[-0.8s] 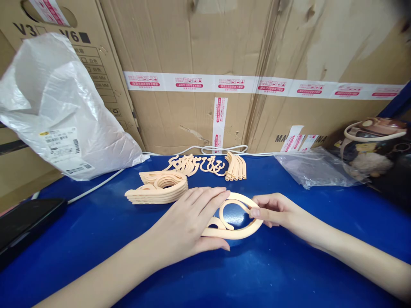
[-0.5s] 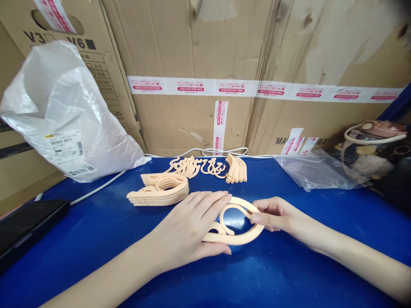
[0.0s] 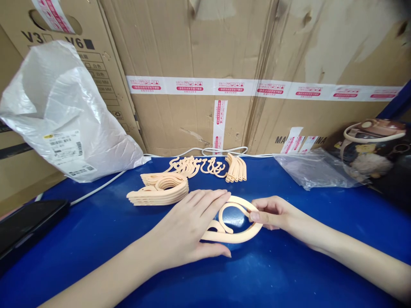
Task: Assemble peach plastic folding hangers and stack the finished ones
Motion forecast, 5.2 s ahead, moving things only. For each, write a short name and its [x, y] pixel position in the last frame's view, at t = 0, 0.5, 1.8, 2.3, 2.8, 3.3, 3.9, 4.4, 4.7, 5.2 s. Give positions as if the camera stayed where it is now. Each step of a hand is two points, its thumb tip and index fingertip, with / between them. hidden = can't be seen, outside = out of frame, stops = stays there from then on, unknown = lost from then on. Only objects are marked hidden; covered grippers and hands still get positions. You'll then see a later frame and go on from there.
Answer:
peach folded plastic hanger: [231, 220] [230, 222] [172, 164] [160, 178] [163, 182] [163, 182] [162, 184] stops
left hand: [233, 258]/[232, 199] [230, 256]/[234, 201] [180, 175]/[180, 143] [162, 185]/[165, 160] [166, 186]/[169, 165] [166, 186]/[169, 166] [160, 195]/[165, 164] [146, 196]/[152, 164] [146, 196]/[152, 164] [145, 175]/[145, 170]
right hand: [247, 215]/[259, 226] [246, 220]/[262, 227] [250, 236]/[232, 211] [249, 241]/[231, 209] unknown

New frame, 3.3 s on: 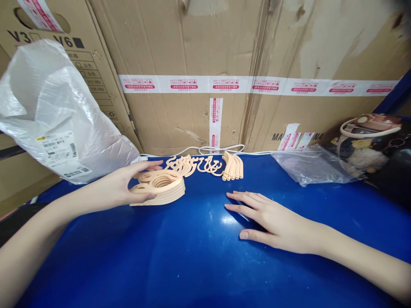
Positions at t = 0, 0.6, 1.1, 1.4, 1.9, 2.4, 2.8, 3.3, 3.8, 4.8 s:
pair of peach plastic hanger arms: [239, 164] [239, 164] [239, 164] [239, 164] [239, 164] [239, 164] [239, 164] [239, 164] [239, 164] [247, 166]
left hand: [159, 186]/[162, 166] [153, 195]/[158, 164] [139, 196]/[145, 165] [139, 197]/[146, 164] [138, 175]/[139, 170] [139, 172]/[140, 177] [132, 175]/[135, 173] [217, 233]/[226, 198] [224, 228]/[222, 204] [218, 231]/[219, 205]

